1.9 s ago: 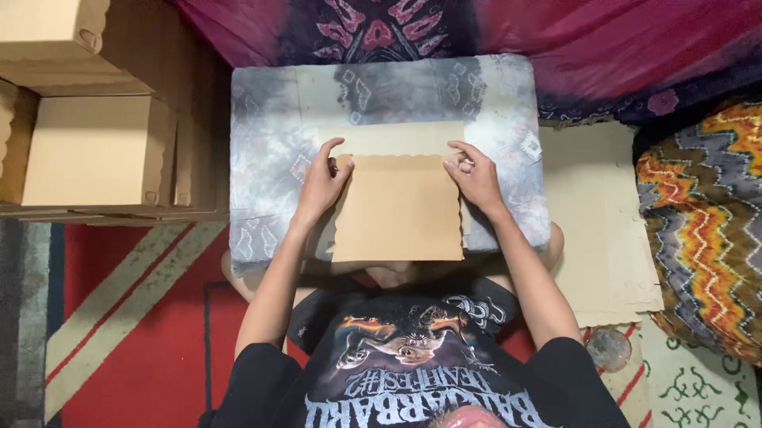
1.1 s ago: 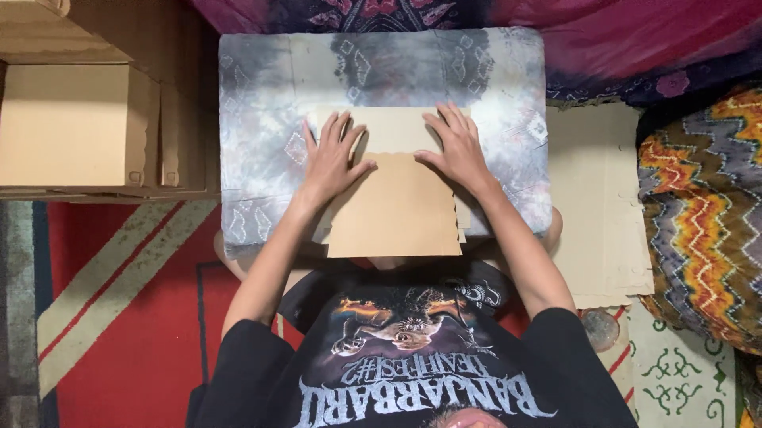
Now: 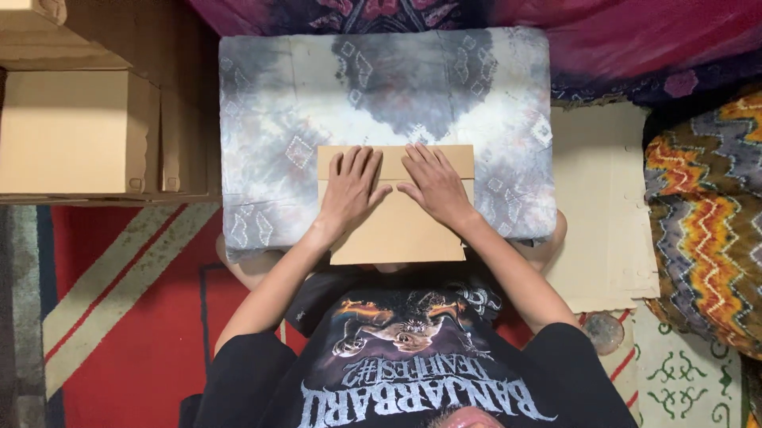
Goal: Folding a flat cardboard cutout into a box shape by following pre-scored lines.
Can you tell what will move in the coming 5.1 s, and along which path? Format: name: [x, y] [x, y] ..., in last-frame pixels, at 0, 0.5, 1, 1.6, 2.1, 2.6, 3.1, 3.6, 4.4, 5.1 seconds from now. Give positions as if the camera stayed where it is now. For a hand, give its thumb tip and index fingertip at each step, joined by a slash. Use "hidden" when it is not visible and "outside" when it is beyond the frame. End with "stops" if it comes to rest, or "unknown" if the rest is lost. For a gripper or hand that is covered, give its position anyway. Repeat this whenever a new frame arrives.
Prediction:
left hand: [392, 187]/[379, 154] [391, 186]/[386, 149] [386, 179]/[385, 144] [369, 173]/[352, 143] [384, 168]/[383, 142] [357, 170]/[342, 142] [382, 172]/[380, 143] [372, 168]/[371, 142] [362, 171]/[358, 145] [371, 171]/[370, 144]
right hand: [396, 187]/[402, 159] [390, 180]/[385, 152] [392, 176]/[393, 147] [411, 163]/[429, 143] [386, 165]/[384, 140] [421, 169]/[442, 139] [384, 173]/[381, 147] [402, 172]/[406, 145] [412, 169]/[436, 142] [392, 170]/[394, 145]

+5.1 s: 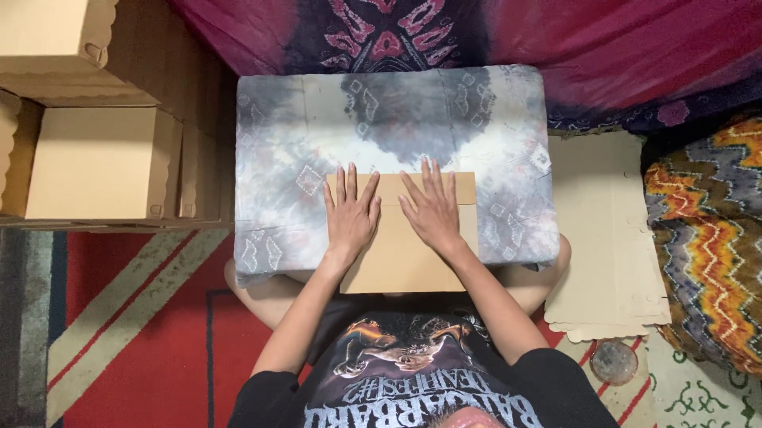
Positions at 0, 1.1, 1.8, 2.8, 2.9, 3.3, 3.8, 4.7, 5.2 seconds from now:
left hand: [379, 199]/[378, 174] [372, 200]/[368, 173] [361, 197]/[363, 173] [388, 194]/[388, 172] [387, 194]/[385, 171] [357, 203]/[353, 176] [394, 209]/[395, 181] [378, 219]/[360, 187] [394, 221]/[389, 186]
right hand: [399, 198]/[400, 174] [384, 195]/[387, 174] [434, 193]/[437, 173] [391, 195]/[391, 172] [394, 198]/[399, 172] [433, 199]/[449, 174] [393, 202]/[393, 179] [411, 213]/[436, 185] [395, 220]/[391, 189]

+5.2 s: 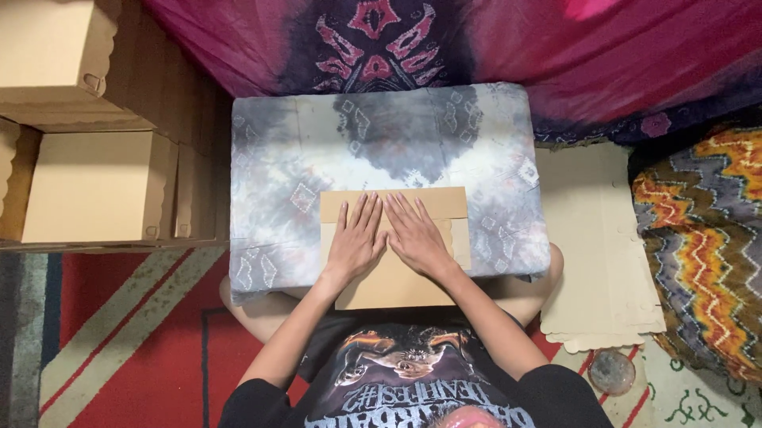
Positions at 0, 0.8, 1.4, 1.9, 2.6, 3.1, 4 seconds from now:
left hand: [387, 235]/[382, 201] [381, 248]/[367, 213] [380, 249]/[366, 214] [378, 219]/[379, 199] [373, 210]/[375, 191] [362, 214]/[363, 194] [357, 218]/[339, 189]
right hand: [388, 234]/[383, 204] [372, 238]/[370, 213] [411, 235]/[419, 211] [380, 218]/[377, 202] [371, 212]/[378, 201] [409, 215]/[417, 201] [440, 220]/[449, 186]

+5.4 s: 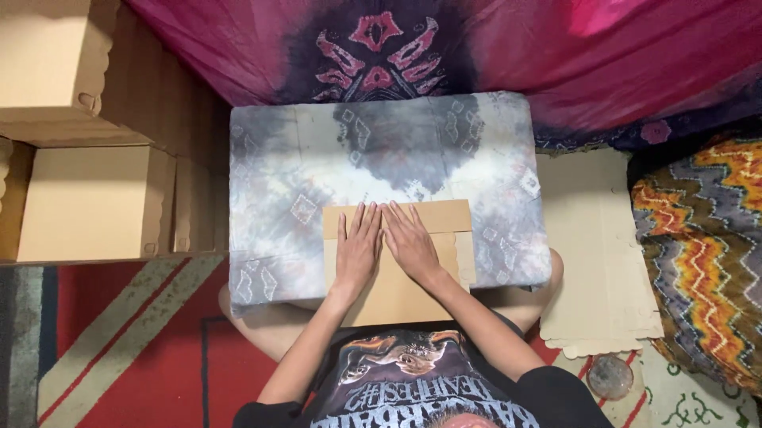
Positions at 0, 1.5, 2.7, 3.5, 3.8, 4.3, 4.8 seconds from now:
left hand: [383, 232]/[381, 208] [400, 248]/[395, 218] [382, 228]/[379, 204] [348, 234]/[347, 209] [358, 234]/[355, 210] [391, 241]/[379, 212] [385, 246]/[359, 216]
right hand: [384, 230]/[379, 206] [396, 237]/[394, 215] [380, 224]/[377, 208] [434, 226]/[447, 205] [438, 225]/[441, 205] [396, 238]/[400, 212] [419, 243]/[447, 213]

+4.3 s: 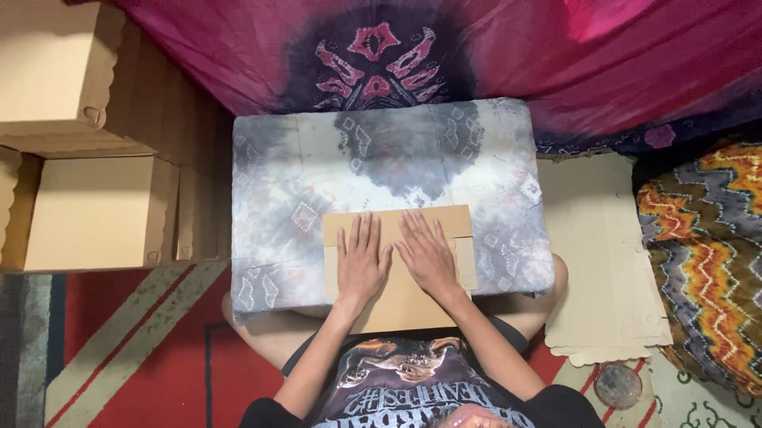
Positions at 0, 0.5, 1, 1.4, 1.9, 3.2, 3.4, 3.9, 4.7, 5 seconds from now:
left hand: [391, 247]/[379, 218] [384, 253]/[358, 222] [380, 243]/[379, 220] [376, 240]/[378, 215] [366, 243]/[366, 216] [378, 236]/[377, 211] [367, 236]/[369, 211] [348, 236]/[343, 212] [367, 236]/[352, 212] [370, 237]/[366, 212]
right hand: [395, 244]/[399, 218] [419, 249]/[446, 219] [382, 244]/[379, 221] [378, 235]/[379, 214] [397, 236]/[404, 208] [381, 234]/[380, 210] [395, 234]/[392, 210] [446, 228]/[452, 206] [397, 230]/[411, 211] [372, 239]/[372, 213]

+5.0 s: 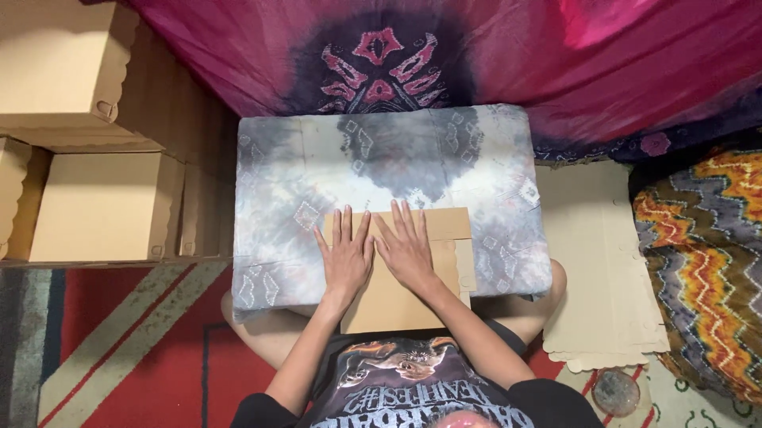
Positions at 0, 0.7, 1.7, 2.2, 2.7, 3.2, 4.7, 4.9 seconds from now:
left hand: [372, 238]/[369, 214] [354, 242]/[333, 219] [364, 240]/[346, 214] [366, 242]/[359, 217] [360, 244]/[358, 217] [360, 242]/[355, 216] [370, 243]/[354, 215] [367, 243]/[347, 217]
right hand: [375, 240]/[374, 215] [431, 232]/[453, 213] [431, 233]/[446, 208] [393, 241]/[402, 220] [367, 241]/[364, 219] [419, 237]/[422, 216] [418, 237]/[430, 212] [437, 237]/[453, 213]

